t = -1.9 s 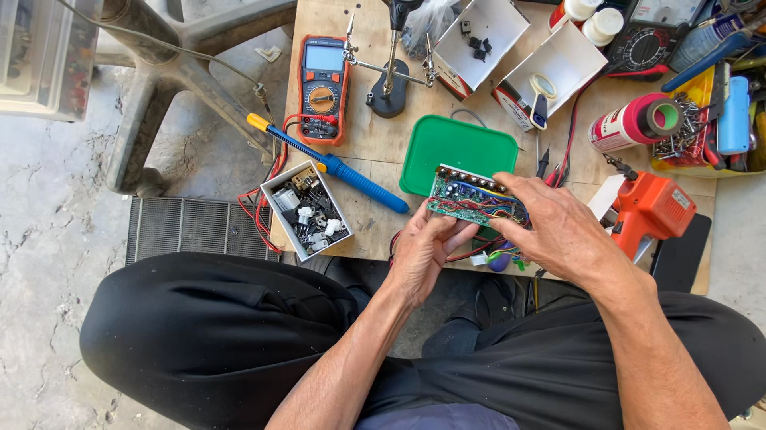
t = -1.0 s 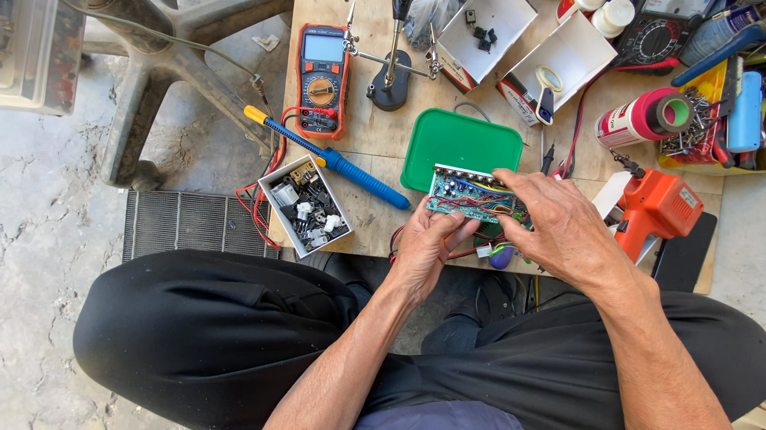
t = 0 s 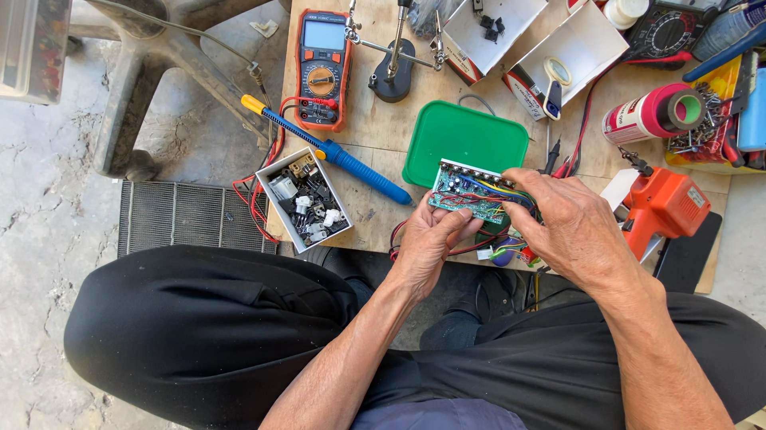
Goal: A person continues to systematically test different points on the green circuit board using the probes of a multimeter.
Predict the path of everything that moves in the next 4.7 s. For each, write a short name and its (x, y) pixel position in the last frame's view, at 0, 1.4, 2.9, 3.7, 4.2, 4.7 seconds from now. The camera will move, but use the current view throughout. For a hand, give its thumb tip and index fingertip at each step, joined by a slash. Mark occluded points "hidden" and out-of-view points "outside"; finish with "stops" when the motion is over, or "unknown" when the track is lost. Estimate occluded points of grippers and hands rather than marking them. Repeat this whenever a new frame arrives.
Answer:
green circuit board with wires: (474, 193) (475, 195) (448, 135) stops
left hand: (469, 210)/(460, 194) (448, 199)/(451, 196) (429, 118)/(407, 109) (468, 180)/(466, 181) (492, 203)/(480, 182) (379, 180)/(372, 161)
right hand: (509, 209)/(506, 175) (505, 217)/(507, 180) (520, 178)/(519, 169) (516, 194)/(521, 178) (589, 221)/(590, 198) (546, 179)/(566, 164)

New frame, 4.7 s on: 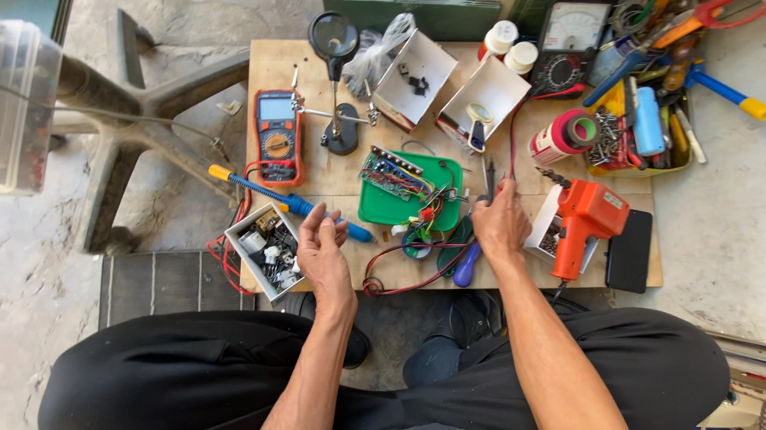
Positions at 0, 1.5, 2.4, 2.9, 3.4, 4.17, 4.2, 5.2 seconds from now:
red multimeter probe: hidden (472, 278) (464, 236) (476, 275) (461, 277) (457, 278) (455, 277) (459, 268)
black multimeter probe: (491, 177) (462, 271) (461, 218) (463, 258) (452, 260) (446, 257) (444, 258) (452, 255)
left hand: (329, 222)/(323, 207) (454, 285)/(442, 279) (422, 237)/(413, 227) (428, 240)/(425, 229) (424, 243)/(425, 229) (422, 245)/(425, 232) (423, 245)/(425, 232) (436, 247)/(443, 224)
right hand: (486, 202)/(500, 187) (449, 284)/(450, 277) (446, 219)/(450, 215) (462, 259)/(466, 252) (449, 259)/(449, 254) (440, 258)/(439, 251) (438, 259)/(437, 252) (443, 253)/(444, 236)

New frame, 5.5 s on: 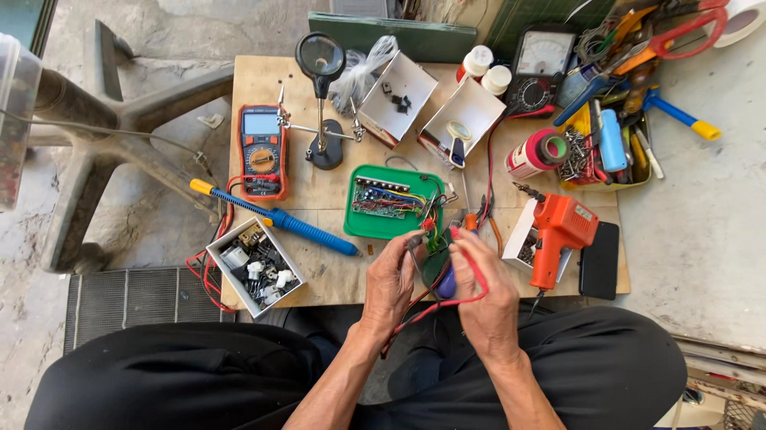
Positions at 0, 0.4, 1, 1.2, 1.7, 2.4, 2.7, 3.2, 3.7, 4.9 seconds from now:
red multimeter probe: (466, 253) (470, 253) (538, 277) (504, 248) (356, 185) (340, 240) (342, 238) (340, 241) (345, 243) (232, 164)
black multimeter probe: (414, 242) (393, 233) (420, 241) (414, 237) (349, 235) (335, 268) (336, 267) (326, 274) (349, 273) (265, 203)
left hand: (414, 249)/(423, 233) (408, 240)/(416, 229) (412, 247)/(417, 238) (405, 245)/(407, 228) (432, 336)/(447, 320) (407, 266)/(407, 271) (404, 279)/(409, 275) (405, 283)/(404, 250) (404, 289)/(413, 272) (276, 188)/(287, 183)
right hand: (456, 257)/(455, 240) (456, 246)/(454, 243) (526, 271)/(536, 263) (502, 245)/(492, 235) (343, 203)/(340, 171) (422, 279)/(411, 265) (423, 290)/(418, 277) (442, 294)/(439, 301) (422, 296)/(420, 299) (474, 344)/(484, 353)

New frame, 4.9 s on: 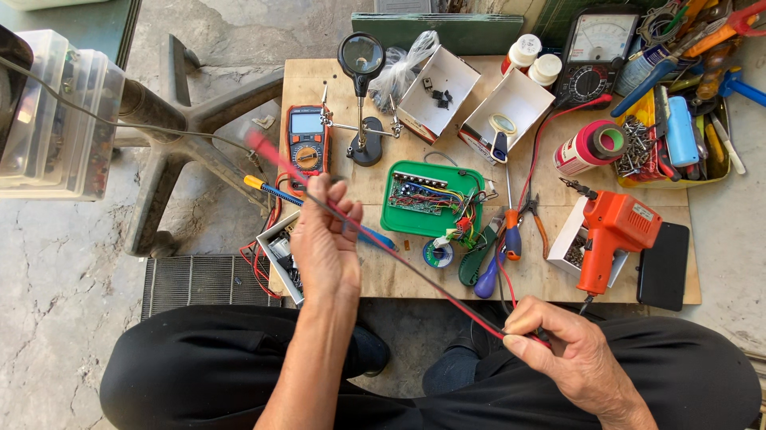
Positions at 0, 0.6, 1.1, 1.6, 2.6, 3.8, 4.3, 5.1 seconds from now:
red multimeter probe: (278, 159) (378, 190) (402, 319) (377, 260) (386, 247) (402, 233) stops
black multimeter probe: (306, 195) (342, 232) (411, 236) (484, 241) (508, 258) (510, 238) (514, 245) (505, 252)
left hand: (316, 181)/(327, 177) (369, 216)/(377, 222) (413, 312)/(426, 299) (383, 270)/(379, 235) (409, 243)/(410, 237) (427, 228)/(437, 221) stops
right hand: (507, 341)/(518, 351) (463, 326)/(456, 304) (428, 314)/(410, 298) (489, 247)/(492, 227) (479, 240)/(482, 242) (477, 226)/(475, 221) (481, 232)/(478, 229) (472, 236)/(472, 235)

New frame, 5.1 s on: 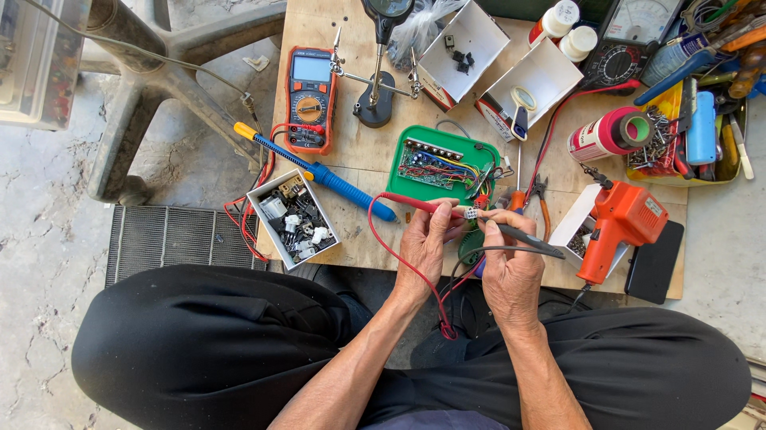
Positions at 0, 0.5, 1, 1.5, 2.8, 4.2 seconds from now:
black multimeter probe: (527, 239) (519, 242) (518, 244) (524, 244) (510, 246) (508, 244)

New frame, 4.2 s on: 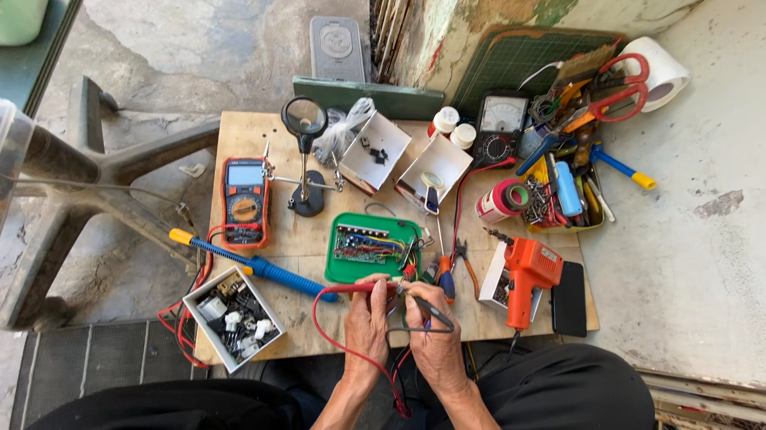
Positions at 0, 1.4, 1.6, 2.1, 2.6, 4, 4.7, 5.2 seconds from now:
red multimeter probe: (356, 288) (358, 291) (359, 291) (362, 289) (361, 294) (371, 293) (361, 296) (363, 293)
black multimeter probe: (431, 309) (436, 311) (438, 310) (434, 309) (438, 311) (441, 308) stops
left hand: (379, 286)/(389, 278) (380, 286)/(388, 280) (382, 286)/(387, 280) (384, 289)/(394, 283) (386, 289)/(391, 280) (395, 290)/(398, 281) (386, 289)/(394, 281) (386, 289)/(393, 280)

